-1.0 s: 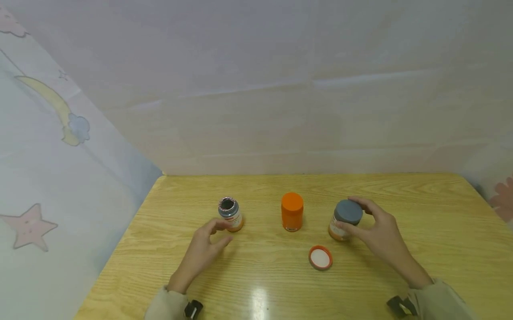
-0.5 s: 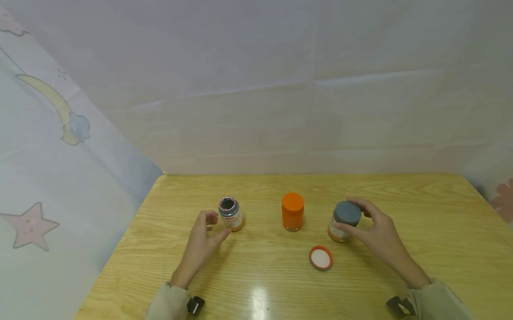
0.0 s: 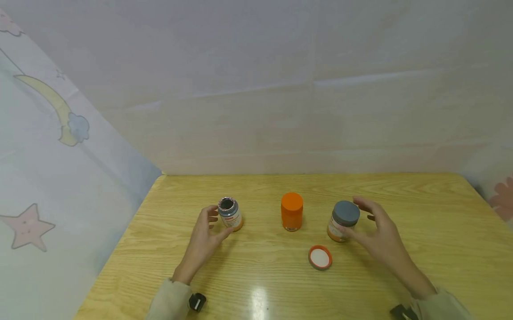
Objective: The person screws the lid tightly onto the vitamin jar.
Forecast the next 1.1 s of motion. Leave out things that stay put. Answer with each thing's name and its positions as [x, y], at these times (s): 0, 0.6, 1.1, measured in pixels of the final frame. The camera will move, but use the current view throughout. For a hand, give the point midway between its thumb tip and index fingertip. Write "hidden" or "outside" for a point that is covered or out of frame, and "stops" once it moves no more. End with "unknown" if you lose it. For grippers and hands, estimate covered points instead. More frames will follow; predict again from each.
right hand: [353, 215] [353, 240] [331, 254]

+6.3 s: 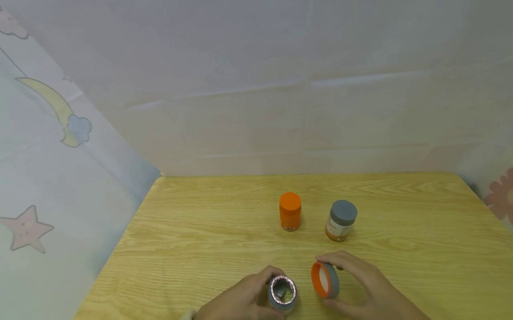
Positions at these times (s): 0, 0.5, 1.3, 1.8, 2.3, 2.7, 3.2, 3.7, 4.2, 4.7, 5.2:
vitamin jar with foil-edged mouth: [282, 294] [282, 298] [286, 299] [290, 299] [290, 299] [288, 300] [291, 303] stops
gray lid with orange inner rim: [325, 280] [323, 281] [318, 285] [313, 287] [307, 288] [300, 292] [294, 294] stops
left hand: [292, 301] [292, 305] [297, 305] [300, 306] [302, 304] [303, 304] [304, 301] stops
right hand: [326, 282] [325, 282] [322, 285] [316, 286] [311, 289] [303, 295] [296, 297] stops

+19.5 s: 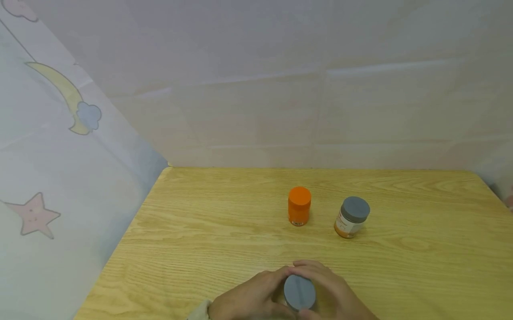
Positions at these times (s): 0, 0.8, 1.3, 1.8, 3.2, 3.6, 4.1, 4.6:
gray lid with orange inner rim: [300, 292] [299, 292] [300, 292] [300, 292] [300, 292] [299, 292] [300, 292] [297, 281]

